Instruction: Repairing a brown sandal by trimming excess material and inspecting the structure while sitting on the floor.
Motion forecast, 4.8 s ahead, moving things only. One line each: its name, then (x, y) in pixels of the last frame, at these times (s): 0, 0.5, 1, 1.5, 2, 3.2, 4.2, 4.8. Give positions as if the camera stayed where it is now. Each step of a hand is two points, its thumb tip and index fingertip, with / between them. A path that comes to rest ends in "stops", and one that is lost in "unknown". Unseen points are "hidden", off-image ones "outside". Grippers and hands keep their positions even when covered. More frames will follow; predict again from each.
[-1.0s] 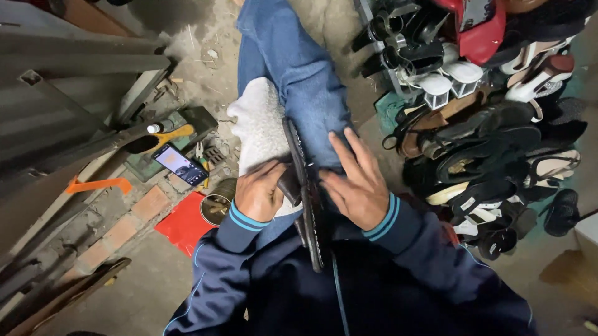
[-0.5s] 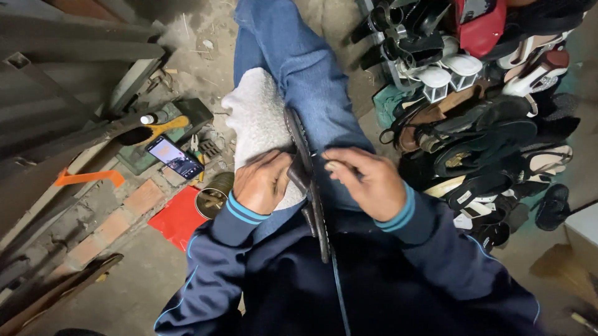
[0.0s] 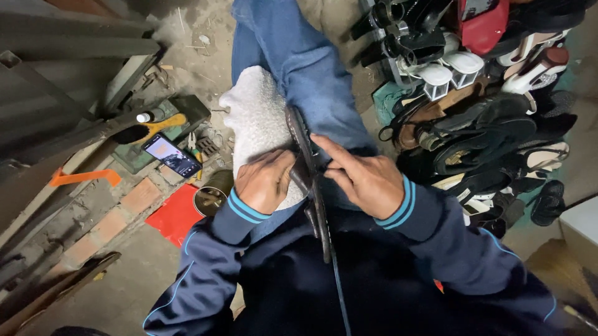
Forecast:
brown Nike sandal: (309, 182) (312, 184) (314, 180) (313, 185) (313, 185) (324, 191) (356, 149) (364, 147)
stitching awl: hidden hidden (276, 178) (244, 184) (250, 186) (259, 173) (294, 178) (306, 167)
left hand: (296, 161)/(289, 171) (298, 167)/(289, 165) (294, 174)/(265, 178) (255, 184)/(238, 197) (265, 180)/(254, 194) (280, 160)/(285, 154) (305, 166)/(300, 189) (308, 141)/(309, 144)
right hand: (331, 169)/(319, 136) (335, 162)/(301, 140) (325, 155)/(298, 148) (351, 178)/(330, 171) (306, 171)/(296, 150) (285, 152)/(290, 152) (401, 154)/(394, 145) (415, 156)/(407, 155)

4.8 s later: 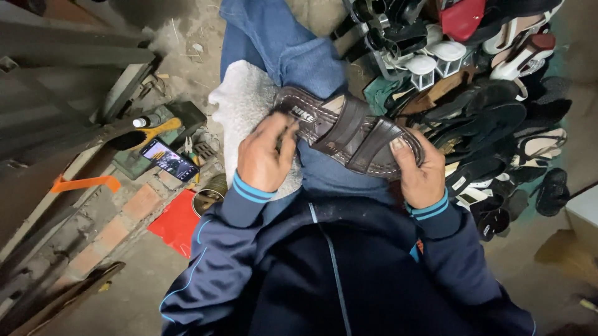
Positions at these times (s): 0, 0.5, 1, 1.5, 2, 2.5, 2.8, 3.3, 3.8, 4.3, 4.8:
brown Nike sandal: (348, 132) (348, 130) (352, 137) (351, 138) (327, 165) (301, 180) (300, 178) (301, 175) (315, 174) (350, 145) (344, 135)
stitching awl: (292, 155) (301, 144) (298, 141) (293, 143) (286, 149) (269, 165) (272, 165) (271, 163) (284, 163) hidden hidden
left hand: (291, 127)/(292, 130) (311, 135)/(310, 113) (313, 134)/(310, 124) (306, 133)/(312, 130) (297, 149)/(294, 148) (291, 164)/(280, 169) (279, 164)/(276, 169) (288, 156)/(279, 168) (300, 158)/(300, 165) (312, 140)/(316, 149) (285, 131)/(273, 116)
right hand: (399, 138)/(391, 138) (400, 139)/(392, 136) (402, 150)/(394, 138) (399, 154)/(394, 140) (344, 207)/(351, 171) (309, 159)/(304, 150) (389, 151)/(390, 153) (350, 278)/(333, 172) (341, 255)/(351, 204) (394, 169)/(396, 150) (403, 136)/(396, 151)

